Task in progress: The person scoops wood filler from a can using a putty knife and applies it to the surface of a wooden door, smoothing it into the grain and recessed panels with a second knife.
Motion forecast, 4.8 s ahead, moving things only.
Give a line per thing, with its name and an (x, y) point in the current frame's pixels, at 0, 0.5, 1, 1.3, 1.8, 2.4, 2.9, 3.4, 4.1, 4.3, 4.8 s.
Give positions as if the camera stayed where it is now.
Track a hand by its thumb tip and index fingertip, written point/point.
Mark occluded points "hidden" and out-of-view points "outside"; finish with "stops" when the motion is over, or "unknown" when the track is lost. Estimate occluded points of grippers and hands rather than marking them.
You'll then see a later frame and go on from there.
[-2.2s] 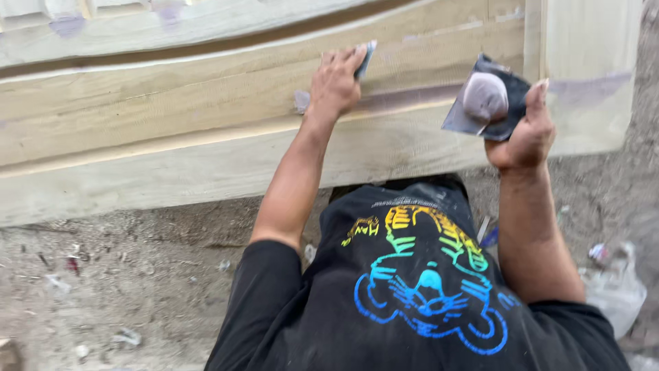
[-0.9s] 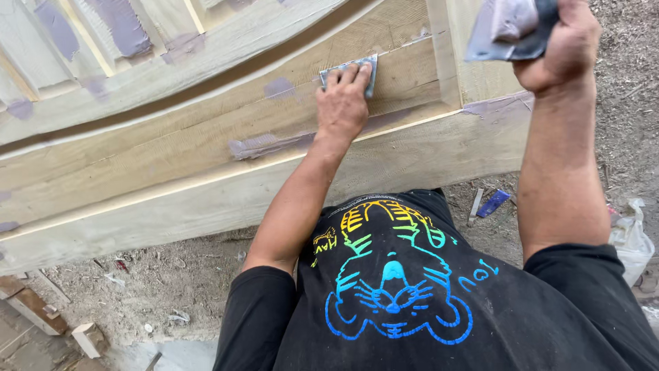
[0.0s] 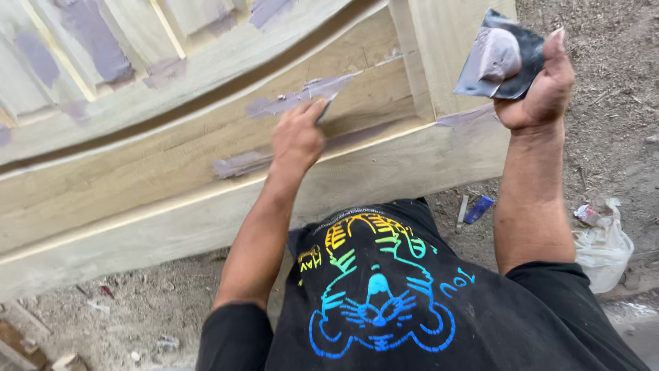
small metal putty scraper: (324, 107) (374, 72) (305, 95) (327, 90) (352, 83) (225, 137) (170, 154) (136, 196) (5, 241) outside outside
wide dark scraper with filler lump: (500, 59) (515, 82) (475, 75) (446, 80) (461, 89) (383, 116) (298, 144) (194, 166) (32, 195) outside (11, 234)
left hand: (311, 120)/(326, 99) (382, 85)/(388, 64) (302, 108)/(310, 89) (324, 96)/(332, 79) (364, 93)/(367, 85) (218, 151)/(230, 130) (180, 161)/(185, 145) (137, 209)/(134, 187) (24, 262)/outside outside outside
right hand: (567, 25)/(519, 18) (583, 56)/(536, 45) (535, 43)/(491, 47) (497, 45)/(467, 33) (508, 54)/(461, 60) (406, 74)/(377, 88) (313, 114)/(295, 120) (189, 161)/(197, 147) (22, 184)/(24, 176) outside (15, 231)/(16, 211)

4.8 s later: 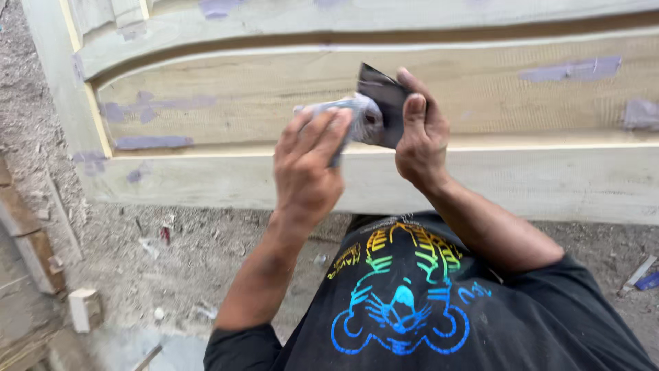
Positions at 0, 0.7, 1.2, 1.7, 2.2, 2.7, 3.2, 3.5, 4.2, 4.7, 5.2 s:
small metal putty scraper: (335, 124) (262, 233) (129, 293) outside outside outside outside outside outside outside outside
wide dark scraper with filler lump: (382, 107) (291, 199) (117, 267) outside outside outside outside outside outside outside outside
left hand: (340, 149)/(349, 120) (289, 249)/(270, 235) (146, 295)/(125, 282) (5, 275)/outside outside outside outside outside outside outside outside
right hand: (419, 100)/(405, 79) (307, 161)/(285, 164) (110, 261)/(108, 244) outside outside outside outside outside outside outside outside

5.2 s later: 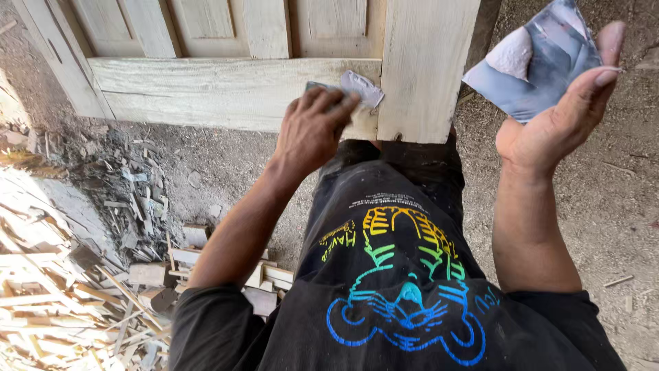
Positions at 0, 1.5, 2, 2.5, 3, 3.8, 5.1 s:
small metal putty scraper: (333, 97) (440, 9) outside outside outside outside (252, 158)
wide dark scraper with filler lump: (532, 64) outside outside outside outside outside (280, 129)
left hand: (347, 124)/(354, 99) (439, 32)/outside outside outside outside outside (273, 184)/(256, 159)
right hand: (609, 82)/(610, 36) outside outside outside outside outside (297, 97)/(275, 89)

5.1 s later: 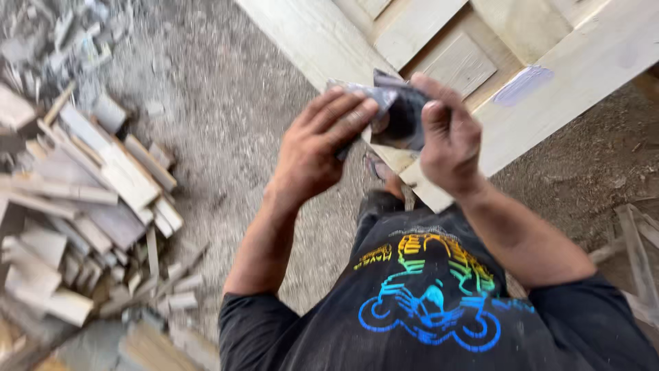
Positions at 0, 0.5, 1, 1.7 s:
small metal putty scraper: (362, 111) (235, 99) outside outside
wide dark scraper with filler lump: (398, 111) (292, 77) outside outside
left hand: (350, 141)/(372, 116) (230, 123)/(237, 88) outside outside
right hand: (436, 104)/(424, 85) (335, 66)/(323, 43) outside outside

